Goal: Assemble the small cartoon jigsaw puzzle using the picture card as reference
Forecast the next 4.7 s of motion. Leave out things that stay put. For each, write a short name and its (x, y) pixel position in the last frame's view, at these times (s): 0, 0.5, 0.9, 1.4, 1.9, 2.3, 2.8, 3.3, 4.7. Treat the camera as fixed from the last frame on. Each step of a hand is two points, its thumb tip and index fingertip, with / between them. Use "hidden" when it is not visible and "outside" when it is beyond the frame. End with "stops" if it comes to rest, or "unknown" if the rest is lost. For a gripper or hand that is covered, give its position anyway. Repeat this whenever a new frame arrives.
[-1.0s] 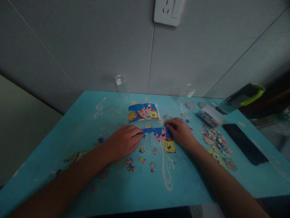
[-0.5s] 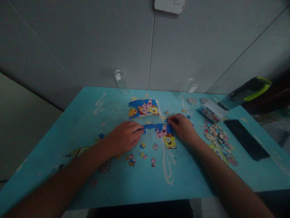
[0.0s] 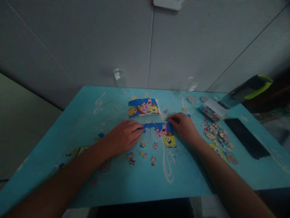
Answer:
yellow jigsaw piece: hidden hidden hidden (182, 110) (163, 144) (162, 144) (160, 145) (162, 144) (182, 140)
right hand: (170, 120)/(169, 120) (170, 120)/(169, 120) (189, 111)/(187, 111) (185, 110)/(185, 111) (166, 142)/(164, 145) (168, 136)/(162, 136) (164, 146)/(162, 147) (167, 145)/(165, 147) (192, 125)/(193, 124)

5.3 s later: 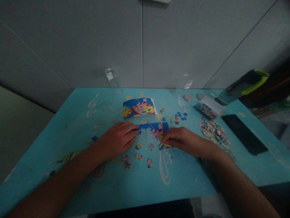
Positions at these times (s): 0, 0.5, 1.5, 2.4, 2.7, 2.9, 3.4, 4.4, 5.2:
left hand: (135, 138)/(141, 133) (135, 138)/(141, 132) (135, 138)/(141, 132) (135, 138)/(140, 133) (135, 138)/(140, 132) (135, 138)/(141, 133) (135, 138)/(141, 133) (150, 156)/(157, 150) (153, 159)/(160, 151)
right hand: (166, 144)/(161, 146) (169, 134)/(163, 134) (162, 152)/(160, 145) (167, 137)/(162, 136) (162, 146)/(161, 146) (161, 145)/(161, 144) (167, 133)/(163, 134) (168, 138)/(162, 137) (166, 138)/(162, 137)

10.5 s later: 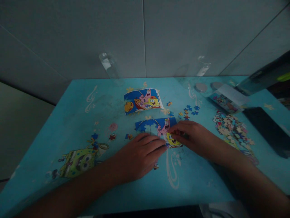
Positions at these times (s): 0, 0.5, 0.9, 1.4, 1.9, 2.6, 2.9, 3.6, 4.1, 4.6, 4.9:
left hand: (158, 160)/(169, 149) (157, 161)/(166, 153) (157, 160)/(167, 152) (157, 160)/(167, 152) (157, 160)/(167, 151) (159, 162)/(167, 152) (158, 162)/(167, 152) (159, 165)/(167, 154) (159, 166)/(169, 154) (162, 164)/(168, 153) (162, 166)/(170, 152)
right hand: (173, 136)/(168, 133) (174, 136)/(168, 134) (174, 136)/(167, 134) (174, 137)/(168, 134) (171, 145)/(166, 133) (172, 144)/(167, 133) (172, 144)/(167, 133) (172, 144)/(167, 132) (174, 141)/(167, 135) (173, 143)/(166, 134) (173, 144)/(166, 134)

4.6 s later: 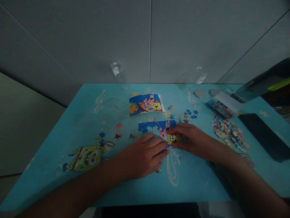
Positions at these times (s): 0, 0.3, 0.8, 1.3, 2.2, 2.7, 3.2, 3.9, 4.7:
left hand: (163, 163)/(168, 153) (162, 164)/(170, 151) (167, 185)/(162, 177) (185, 181)/(183, 180) (136, 174)/(140, 165) (125, 143)/(129, 138) (131, 140)/(136, 136) (130, 140)/(133, 134) (127, 138)/(131, 133)
right hand: (173, 144)/(167, 135) (173, 144)/(167, 135) (170, 150)/(164, 146) unknown

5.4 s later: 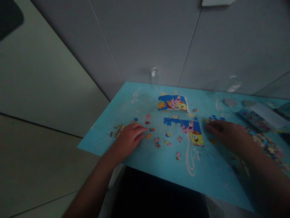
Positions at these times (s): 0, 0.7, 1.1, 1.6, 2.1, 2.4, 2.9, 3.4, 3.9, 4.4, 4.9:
left hand: (144, 134)/(149, 130) (148, 135)/(152, 133) (148, 133)/(147, 134) (146, 133)/(147, 133) (126, 124)/(128, 121) (124, 123)/(126, 120) (131, 126)/(132, 123) (133, 127)/(137, 123) (134, 127)/(136, 123) (134, 127)/(135, 124) (136, 127)/(136, 127)

